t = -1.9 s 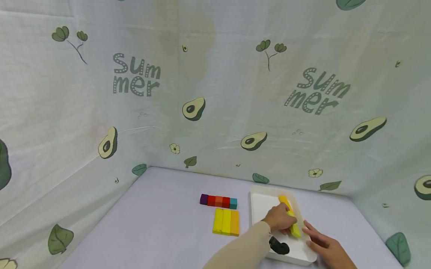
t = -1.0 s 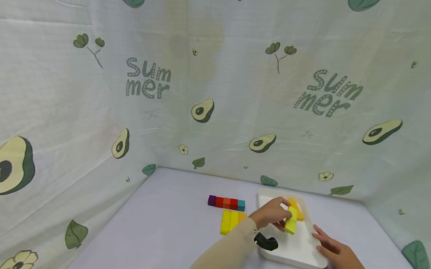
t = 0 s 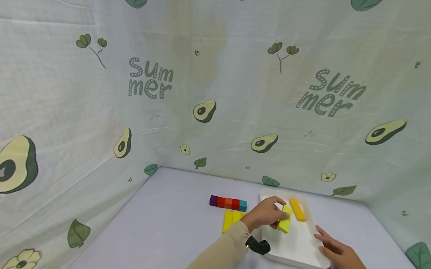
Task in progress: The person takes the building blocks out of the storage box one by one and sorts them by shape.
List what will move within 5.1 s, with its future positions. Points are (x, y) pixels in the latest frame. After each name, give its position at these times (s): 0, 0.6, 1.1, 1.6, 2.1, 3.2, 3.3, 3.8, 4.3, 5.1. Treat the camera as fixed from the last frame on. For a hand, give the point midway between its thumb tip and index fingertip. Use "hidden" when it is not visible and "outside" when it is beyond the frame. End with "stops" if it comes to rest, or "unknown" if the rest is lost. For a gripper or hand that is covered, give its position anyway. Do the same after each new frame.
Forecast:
long yellow block: (285, 220) (272, 214) (258, 215) (244, 217) (227, 214) (217, 217) stops
left hand: (291, 215) (278, 209) (263, 210) (249, 211) (230, 208) (219, 211) (219, 212) (221, 212) (221, 213) (221, 207)

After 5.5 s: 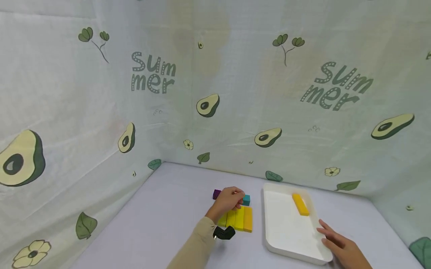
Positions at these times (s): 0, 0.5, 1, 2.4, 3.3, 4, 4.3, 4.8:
long orange-yellow block: (300, 204) (300, 204) (300, 204) (300, 204) (303, 206) (306, 210) (307, 213) (309, 211)
left hand: (246, 197) (271, 196) (282, 198) (304, 212) (306, 207) (308, 207) (308, 212) (311, 209)

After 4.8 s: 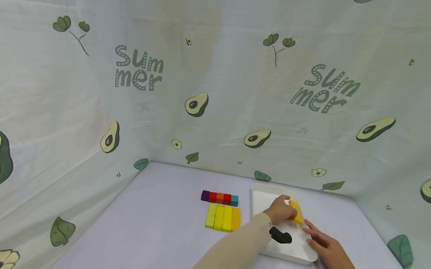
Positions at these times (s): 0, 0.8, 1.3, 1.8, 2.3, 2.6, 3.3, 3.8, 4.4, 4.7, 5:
long orange-yellow block: (296, 212) (287, 200) (281, 201) (278, 206) (268, 203) (261, 203) (247, 204) (231, 206) (216, 205) (207, 208) (204, 209)
left hand: (298, 210) (290, 197) (285, 196) (282, 201) (271, 198) (264, 197) (249, 198) (234, 200) (217, 200) (208, 202) (205, 203)

